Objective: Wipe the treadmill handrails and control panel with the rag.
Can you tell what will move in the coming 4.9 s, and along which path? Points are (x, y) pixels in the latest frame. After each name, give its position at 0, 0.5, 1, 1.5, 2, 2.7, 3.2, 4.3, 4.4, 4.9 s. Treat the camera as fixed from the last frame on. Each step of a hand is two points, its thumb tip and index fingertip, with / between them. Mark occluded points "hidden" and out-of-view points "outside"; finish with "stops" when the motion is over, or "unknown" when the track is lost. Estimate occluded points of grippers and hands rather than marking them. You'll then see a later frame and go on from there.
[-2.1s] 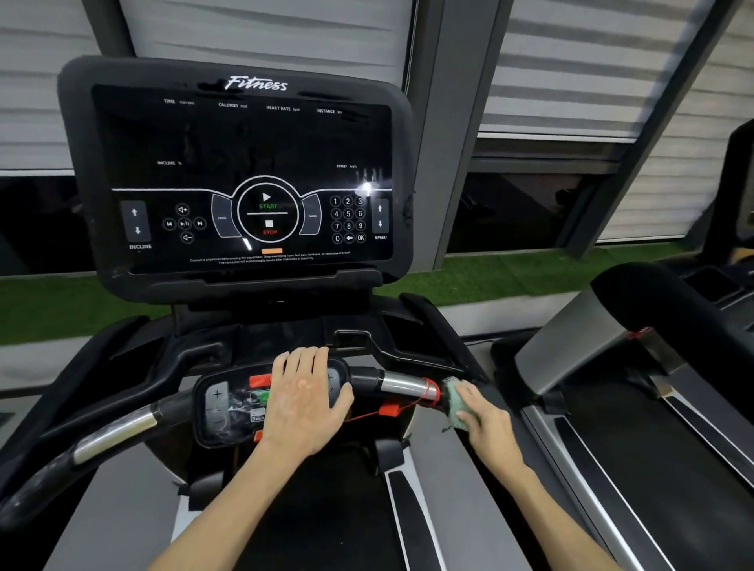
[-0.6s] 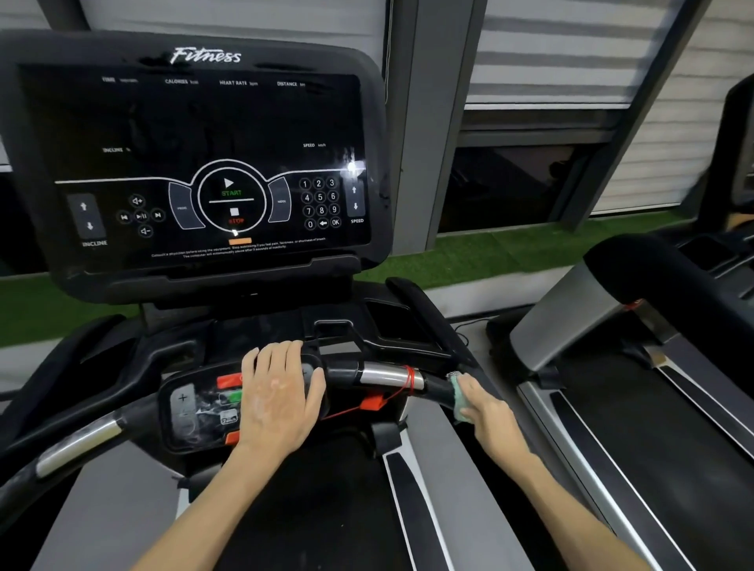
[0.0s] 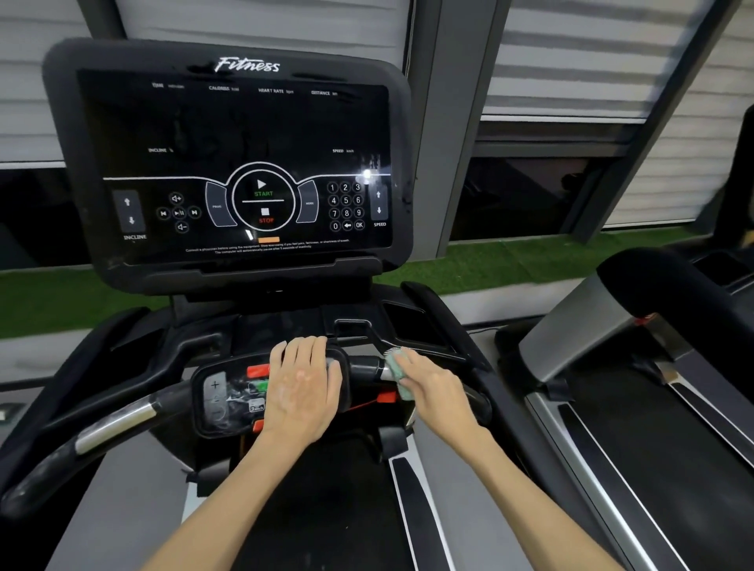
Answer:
green cleaning rag: (398, 371) (355, 363) (360, 348) (347, 373) (354, 398) (334, 358) (337, 410) (329, 363) (337, 391) (302, 381)
left hand: (330, 362)/(318, 348) (322, 364)/(321, 353) (337, 342)/(338, 319) (339, 361)/(328, 349) (354, 426)/(351, 388) (243, 443)/(215, 356) (245, 436)/(210, 352) stops
right hand: (409, 383)/(395, 355) (368, 377)/(351, 346) (364, 341)/(357, 318) (347, 357)/(334, 359) (340, 395)/(331, 388) (352, 374)/(334, 354) (360, 446)/(335, 415) (352, 370)/(331, 356) (368, 409)/(336, 382) (340, 401)/(306, 373)

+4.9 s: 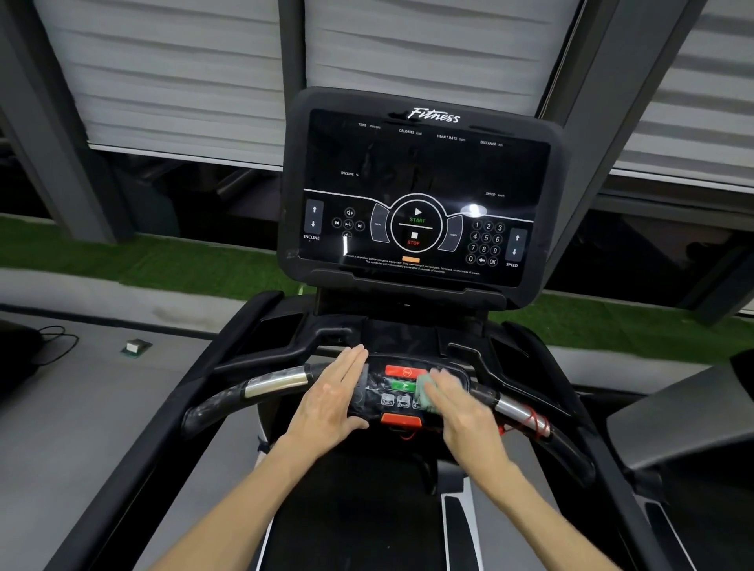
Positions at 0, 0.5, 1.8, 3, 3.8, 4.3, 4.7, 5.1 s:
green cleaning rag: (425, 390) (430, 369) (388, 409) (355, 379) (346, 402) (410, 416) (347, 412) (425, 418)
left hand: (369, 423)/(360, 344) (369, 420)/(362, 343) (358, 413)/(335, 350) (362, 425)/(336, 349) (353, 427)/(335, 349) stops
right hand: (455, 418)/(432, 384) (458, 382)/(438, 363) (415, 444)/(392, 404) (389, 422)/(362, 383) (369, 431)/(345, 395) (446, 454)/(413, 413) (372, 444)/(344, 406) (460, 454)/(427, 412)

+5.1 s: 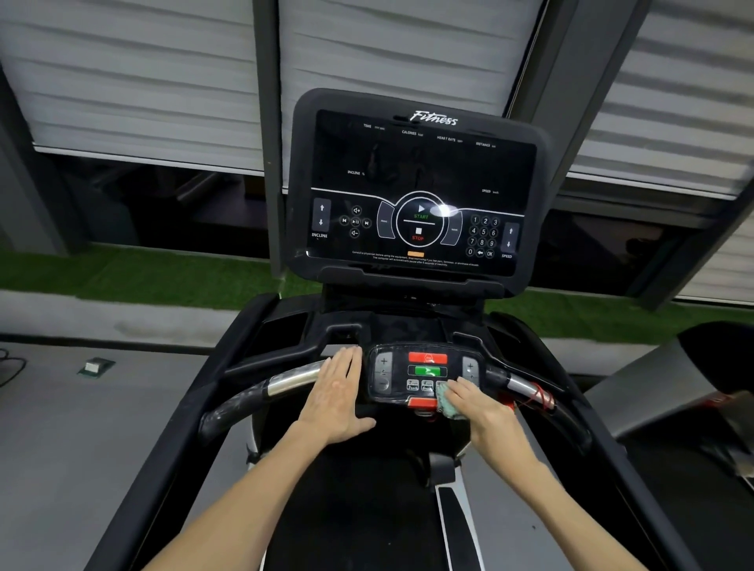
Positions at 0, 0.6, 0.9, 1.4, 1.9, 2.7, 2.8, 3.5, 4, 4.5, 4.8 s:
green cleaning rag: (448, 400) (419, 373) (417, 383) (397, 377) (392, 361) (438, 361) (447, 360) (401, 394) (418, 392) (462, 401) (449, 400)
left hand: (380, 416)/(358, 341) (426, 361)/(419, 341) (405, 378)/(402, 358) (391, 380)/(394, 361) (378, 373)/(383, 338) (415, 376)/(427, 335) (431, 368)/(436, 336) (382, 405)/(388, 369) (402, 401)/(412, 360) (445, 407)/(459, 369) (434, 409)/(444, 371)
right hand: (483, 430)/(450, 393) (428, 361)/(421, 350) (424, 359)/(425, 354) (418, 367)/(415, 359) (473, 345)/(463, 341) (478, 355)/(468, 338) (480, 352)/(467, 339) (480, 353)/(466, 338) (480, 354)/(467, 338) (479, 360)/(469, 336) (453, 353)/(446, 332)

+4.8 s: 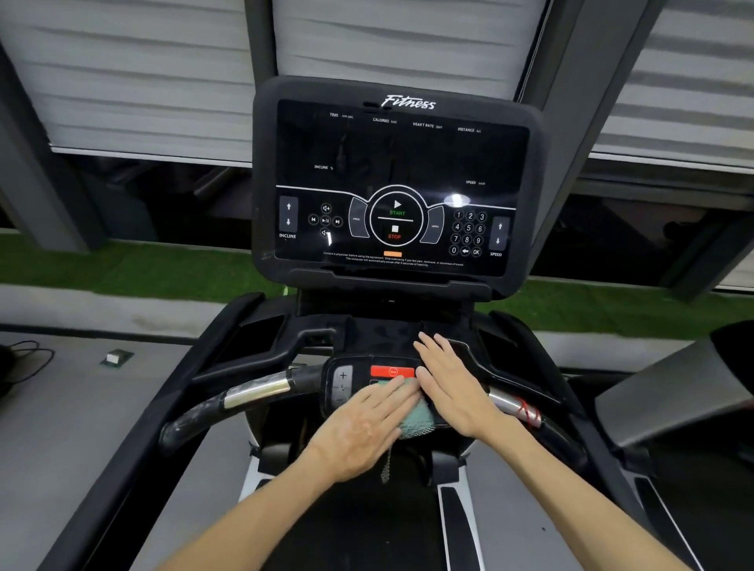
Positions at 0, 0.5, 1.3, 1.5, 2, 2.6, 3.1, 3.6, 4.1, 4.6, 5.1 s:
green cleaning rag: (415, 418) (400, 421) (362, 407) (377, 377) (354, 358) (341, 379) (329, 358) (400, 414) (367, 357) (393, 412) (332, 371)
left hand: (398, 427)/(411, 385) (381, 427)/(400, 388) (343, 418)/(353, 376) (360, 388)/(366, 347) (294, 392)/(289, 348) (301, 383)/(292, 364) (298, 387)/(290, 357) stops
right hand: (419, 366)/(417, 342) (427, 353)/(411, 343) (422, 362)/(415, 344) (415, 363)/(419, 336) (321, 390)/(349, 359) (342, 382)/(361, 343) (323, 368)/(341, 336) (403, 418)/(413, 383) (363, 358)/(385, 330) (394, 420)/(397, 384) (332, 366)/(340, 332)

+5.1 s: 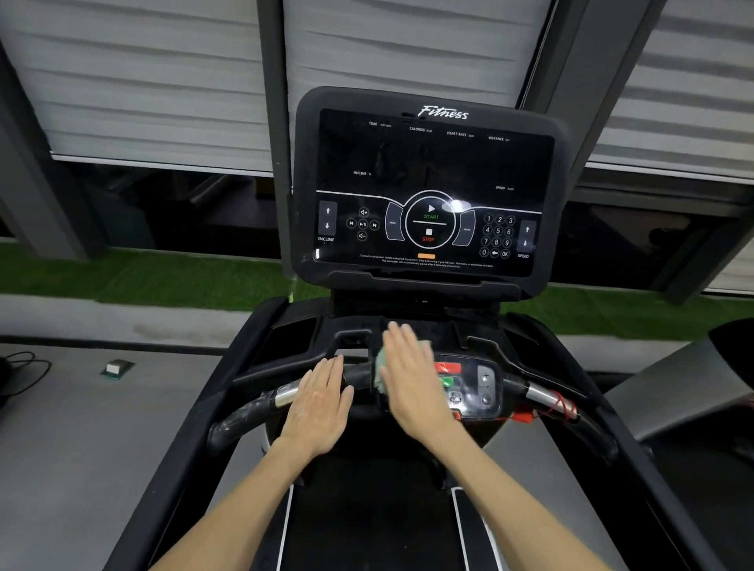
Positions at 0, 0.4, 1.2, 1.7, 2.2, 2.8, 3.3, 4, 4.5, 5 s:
green cleaning rag: (384, 367) (378, 404) (423, 344) (425, 356) (426, 368) (411, 363) (389, 382) (426, 383) (410, 405) (444, 336)
left hand: (353, 382)/(338, 353) (351, 372)/(346, 340) (423, 349)/(424, 308) (410, 322)/(411, 338) (412, 323)/(416, 330) (393, 302)/(413, 307) (409, 322)/(420, 336) (412, 384)/(418, 353) (395, 373)/(394, 377) (348, 376)/(347, 340)
right hand: (386, 363)/(389, 330) (386, 414)/(368, 375) (411, 321)/(395, 317) (450, 314)/(406, 334) (426, 399)/(418, 360) (425, 346)/(412, 352) (412, 354)/(414, 370) (430, 334)/(426, 330) (408, 396)/(419, 407) (443, 351)/(444, 338)

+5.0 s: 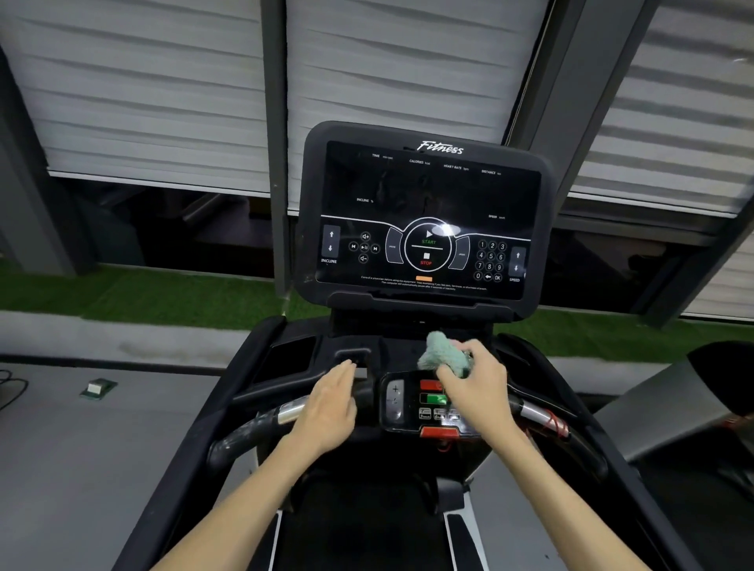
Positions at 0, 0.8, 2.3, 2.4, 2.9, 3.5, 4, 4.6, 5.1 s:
green cleaning rag: (444, 354) (388, 390) (465, 390) (468, 390) (455, 384) (435, 381) (447, 376) (397, 363) (399, 364)
left hand: (351, 394)/(349, 358) (351, 418)/(353, 368) (354, 401)/(350, 367) (353, 393)/(351, 365) (399, 305)/(399, 277) (409, 291)/(419, 267) stops
right hand: (443, 369)/(444, 357) (378, 456)/(369, 407) (466, 379)/(458, 365) (468, 380)/(462, 365) (445, 365)/(432, 349) (420, 357)/(410, 370) (432, 358)/(412, 361) (404, 361)/(398, 369) (400, 371)/(402, 376)

